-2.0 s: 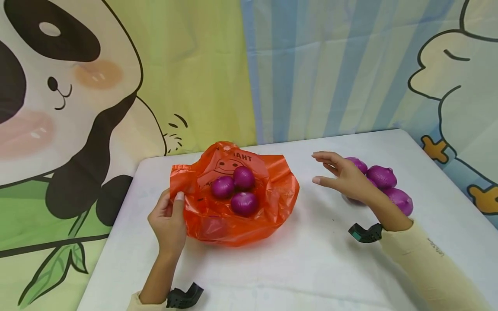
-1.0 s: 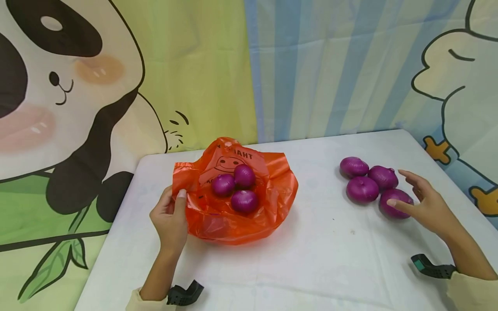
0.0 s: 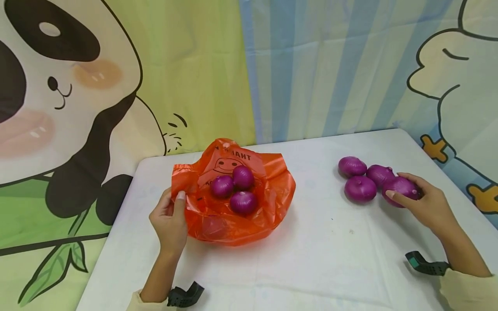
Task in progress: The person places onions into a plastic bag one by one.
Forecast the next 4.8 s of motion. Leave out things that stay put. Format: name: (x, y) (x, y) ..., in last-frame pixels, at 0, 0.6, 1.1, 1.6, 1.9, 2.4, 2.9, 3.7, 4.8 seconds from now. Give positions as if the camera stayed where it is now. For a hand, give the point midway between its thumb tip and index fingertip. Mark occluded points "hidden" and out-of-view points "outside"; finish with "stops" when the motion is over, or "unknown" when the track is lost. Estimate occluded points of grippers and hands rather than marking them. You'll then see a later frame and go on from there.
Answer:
purple onion: (399, 191) (382, 173) (356, 157) (319, 140) (293, 135) (250, 129) (215, 162) (208, 204) (208, 204)
right hand: (394, 183) (377, 165) (350, 149) (313, 133) (286, 130) (240, 125) (203, 158) (211, 176) (222, 161)

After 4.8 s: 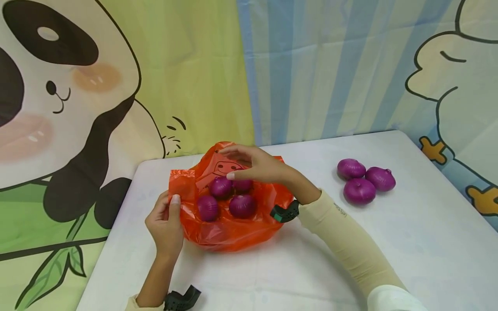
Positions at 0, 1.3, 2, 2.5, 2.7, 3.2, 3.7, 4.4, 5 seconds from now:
purple onion: (359, 192) (359, 192) (359, 192) (359, 192) (359, 192) (354, 197) (351, 193) (338, 176) (319, 157)
right hand: (221, 165) (288, 152) (333, 162) (353, 176) (352, 180) (346, 192) (343, 187) (329, 169) (309, 149)

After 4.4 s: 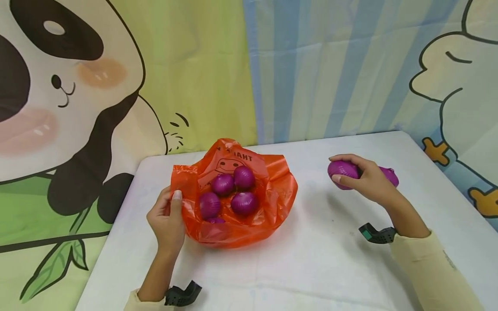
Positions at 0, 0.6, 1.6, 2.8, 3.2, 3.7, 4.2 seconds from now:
purple onion: (343, 174) (325, 154) (249, 148) (229, 173) (227, 189) stops
right hand: (332, 168) (313, 147) (237, 146) (216, 172) (220, 166) (226, 163) (239, 153)

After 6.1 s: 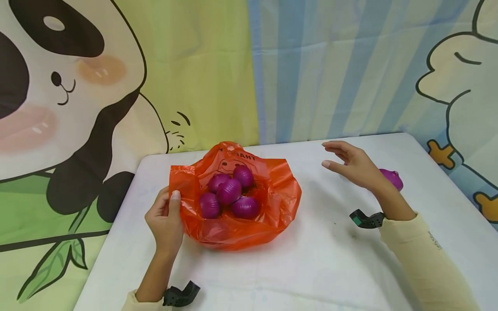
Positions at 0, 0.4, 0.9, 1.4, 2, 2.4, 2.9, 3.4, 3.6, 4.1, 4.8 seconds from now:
purple onion: (393, 180) (393, 180) (393, 180) (387, 182) (386, 177) (382, 168) (372, 162) (358, 158) (350, 157) (332, 147) (298, 131)
right hand: (323, 155) (346, 161) (379, 163) (381, 172) (381, 171) (379, 163) (370, 155) (358, 150) (351, 149) (333, 139) (296, 122)

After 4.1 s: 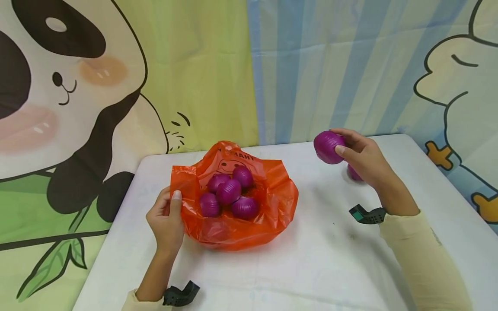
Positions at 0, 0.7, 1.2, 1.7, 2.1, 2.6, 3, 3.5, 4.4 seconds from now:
purple onion: (329, 147) (295, 131) (255, 135) (226, 152) (229, 162) (260, 184) stops
right hand: (332, 139) (295, 123) (255, 127) (221, 147) (222, 158) (224, 159) (228, 156) (233, 154) (275, 144)

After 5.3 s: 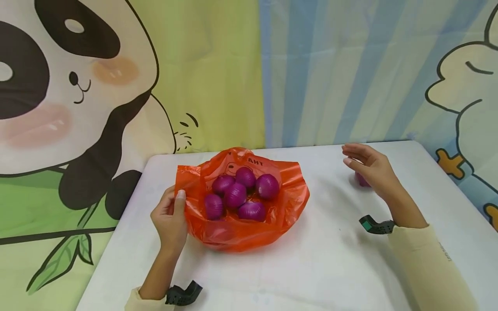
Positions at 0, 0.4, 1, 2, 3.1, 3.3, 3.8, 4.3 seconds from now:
purple onion: (363, 179) (363, 179) (363, 179) (365, 162) (330, 139) (318, 137) (283, 134) (245, 150)
right hand: (343, 153) (374, 154) (372, 162) (362, 162) (327, 139) (313, 136) (279, 134) (242, 150)

